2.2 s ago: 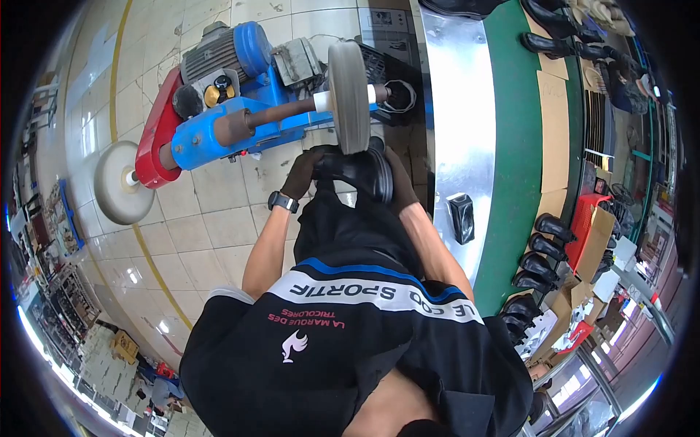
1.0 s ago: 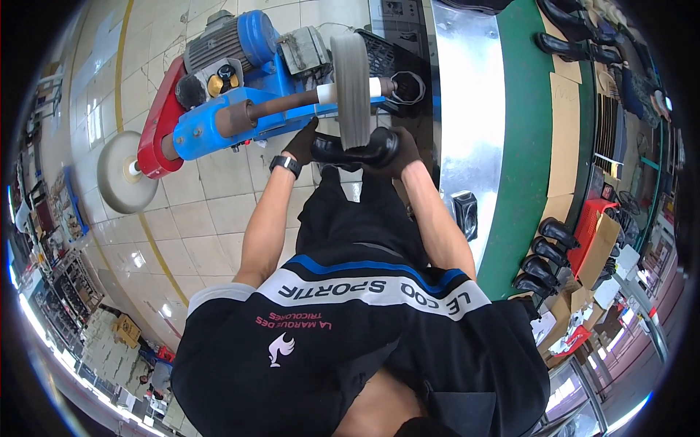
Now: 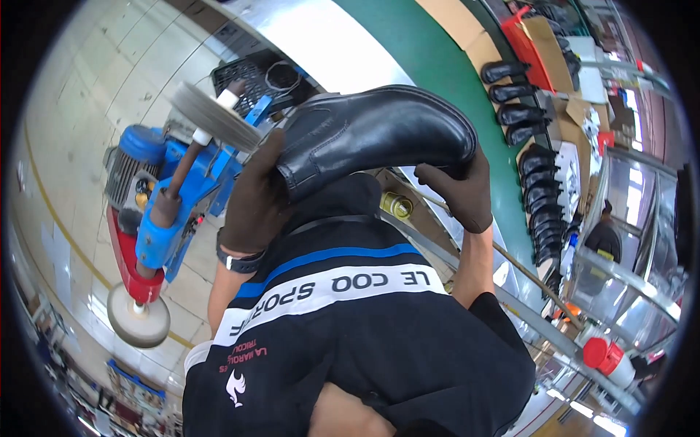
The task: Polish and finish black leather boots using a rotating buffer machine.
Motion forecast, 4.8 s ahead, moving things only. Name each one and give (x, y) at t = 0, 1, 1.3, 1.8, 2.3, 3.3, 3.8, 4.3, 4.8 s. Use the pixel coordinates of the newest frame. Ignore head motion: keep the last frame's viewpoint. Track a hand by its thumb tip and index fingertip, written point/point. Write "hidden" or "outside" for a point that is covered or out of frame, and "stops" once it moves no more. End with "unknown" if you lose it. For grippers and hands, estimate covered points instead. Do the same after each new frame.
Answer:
black leather ankle boot: (372, 133) (289, 69) (271, 33) outside outside outside (491, 26) (482, 39) (493, 61)
left hand: (317, 189)/(291, 125) (298, 136)/(283, 111) (292, 99)/(275, 76) (313, 62)/(294, 39) (359, 78)/(336, 36) (389, 70)/(405, 25) (430, 57)/(433, 51) (457, 68)/(470, 51) (358, 122)/(359, 102)
right hand: (419, 171)/(432, 126) (454, 89)/(450, 63) (364, 104)/(384, 34) (350, 60)/outside (357, 18)/outside (456, 33)/(463, 20) (444, 107)/(453, 76) (452, 59)/(450, 61) (417, 83)/(416, 82)

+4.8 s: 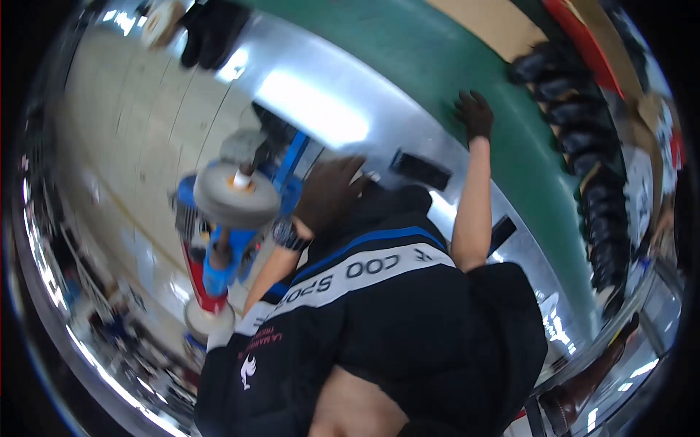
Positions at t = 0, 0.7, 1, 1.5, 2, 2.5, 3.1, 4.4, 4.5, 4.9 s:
black polishing wax block: (421, 169) (415, 162) (418, 154) (417, 156) (418, 155) (340, 182) (282, 220) (426, 163) stops
left hand: (365, 185)/(365, 162) (351, 206)/(347, 184) (334, 171)/(337, 163) (326, 162)/(332, 162) (319, 201)/(315, 189) (325, 199)/(323, 187) (301, 205)/(311, 197) (263, 264)/(259, 257) (301, 253)/(296, 245) (306, 236)/(308, 228)
right hand: (461, 99)/(462, 95) (437, 160)/(452, 136) (436, 153)/(457, 132) (432, 159)/(453, 137) (434, 158)/(455, 141) (368, 183)/(368, 149) (308, 213)/(312, 182) (386, 83)/(396, 64) (372, 3)/outside outside

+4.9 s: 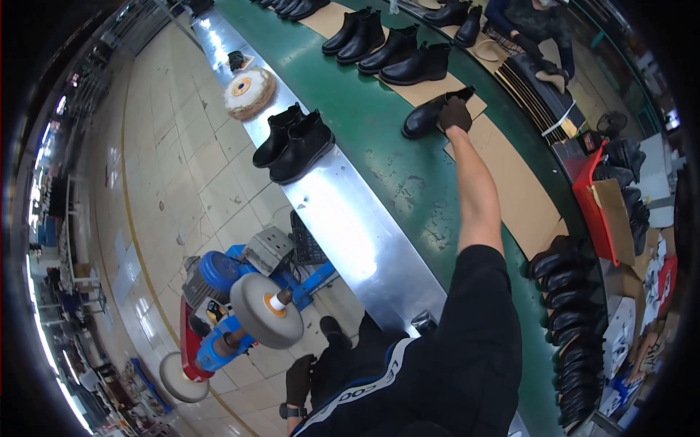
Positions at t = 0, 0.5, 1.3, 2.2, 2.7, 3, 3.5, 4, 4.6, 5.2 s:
black leather ankle boot: (435, 114) (355, 310) (324, 375) (316, 367) (296, 357) (308, 363) (312, 348) (303, 360) (300, 359) (323, 340)
left hand: (309, 365)/(312, 358) (353, 305)/(301, 265) (297, 332)/(315, 329) (297, 326)/(319, 323) (294, 319)/(318, 314) (304, 330)/(326, 318) (289, 329)/(295, 325) (283, 326)/(282, 326) (352, 390)/(355, 386) (318, 308)/(324, 304)
right hand: (434, 107)/(439, 103) (432, 278)/(433, 276) (340, 387)/(342, 367) (336, 391)/(331, 357) (326, 357)/(312, 333) (327, 384)/(323, 355) (324, 331)/(321, 340) (328, 353)/(339, 334) (329, 353)/(328, 358) (312, 332)/(308, 335)

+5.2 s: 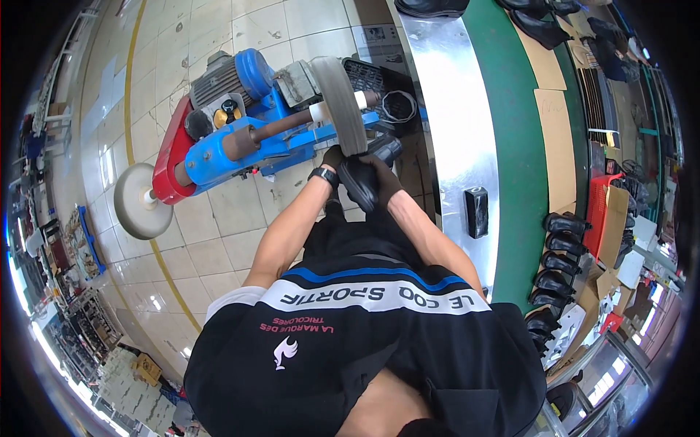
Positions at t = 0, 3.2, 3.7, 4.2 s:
black leather ankle boot: (366, 175) (349, 167) (344, 172) (524, 177)
left hand: (353, 149)/(357, 149) (327, 167)/(330, 155) (317, 187)/(310, 183) (432, 109)/(456, 135)
right hand: (362, 159)/(349, 164) (370, 147)/(360, 155) (360, 143)/(361, 150) (537, 216)/(529, 205)

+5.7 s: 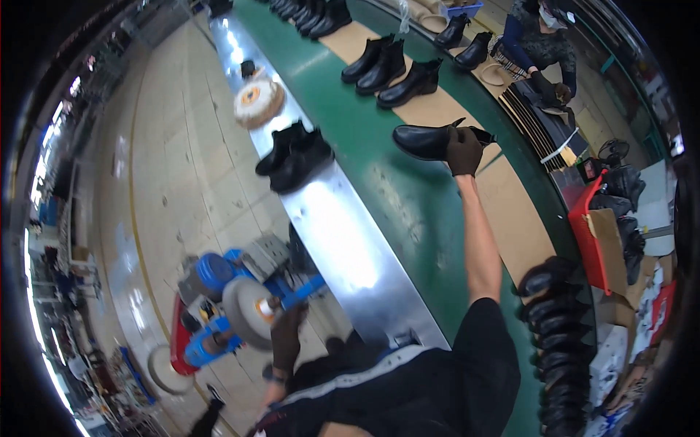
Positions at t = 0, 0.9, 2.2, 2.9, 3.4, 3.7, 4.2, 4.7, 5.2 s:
black leather ankle boot: (440, 141) (365, 361) (333, 369) (302, 358) (322, 340) (299, 351) (299, 356) (311, 356) (324, 338)
left hand: (298, 318)/(300, 305) (315, 326)/(327, 326) (290, 326)/(316, 326) (304, 323)/(310, 319) (296, 324)/(303, 321) (259, 338)/(262, 336) (293, 318)/(291, 317) (348, 417)/(352, 412) (317, 307)/(323, 302)
right hand: (450, 132)/(453, 135) (396, 365)/(394, 352) (348, 396)/(348, 369) (320, 375)/(301, 352) (327, 339)/(324, 343) (332, 332)/(327, 339) (309, 381)/(307, 364) (316, 365)/(314, 357) (308, 337)/(303, 336)

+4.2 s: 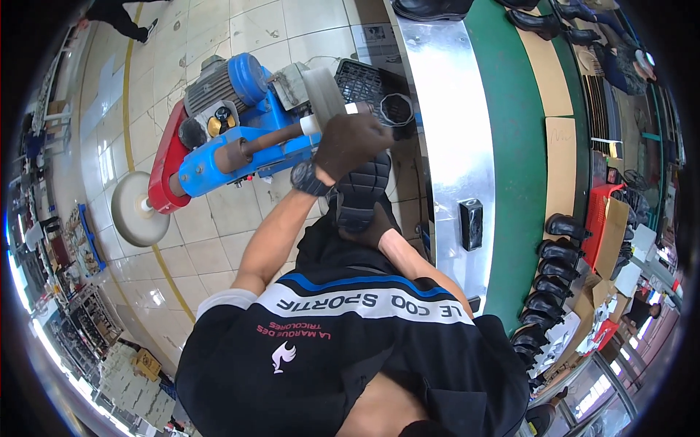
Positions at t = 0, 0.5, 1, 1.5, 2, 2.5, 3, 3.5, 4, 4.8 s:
black leather ankle boot: (361, 188) (370, 193) (366, 184) (351, 213) (367, 193) (367, 204) (375, 204) (371, 195) (354, 191) (328, 173)
left hand: (383, 134)/(378, 132) (411, 281)/(422, 273) (354, 152)/(362, 149) (310, 190)/(313, 193) (330, 168)/(327, 168) (340, 174)/(356, 171) (341, 173)/(350, 162) (315, 157)/(360, 161) (322, 172)/(331, 175) (301, 173)/(305, 163)
right hand: (342, 230)/(343, 208) (369, 208)/(360, 200) (364, 172)/(352, 171) (346, 207)/(340, 212) (352, 232)/(382, 189) (382, 244)/(388, 201) (398, 228)/(394, 212) (385, 220)/(404, 191) (378, 182)/(363, 181) (354, 160)/(346, 165)

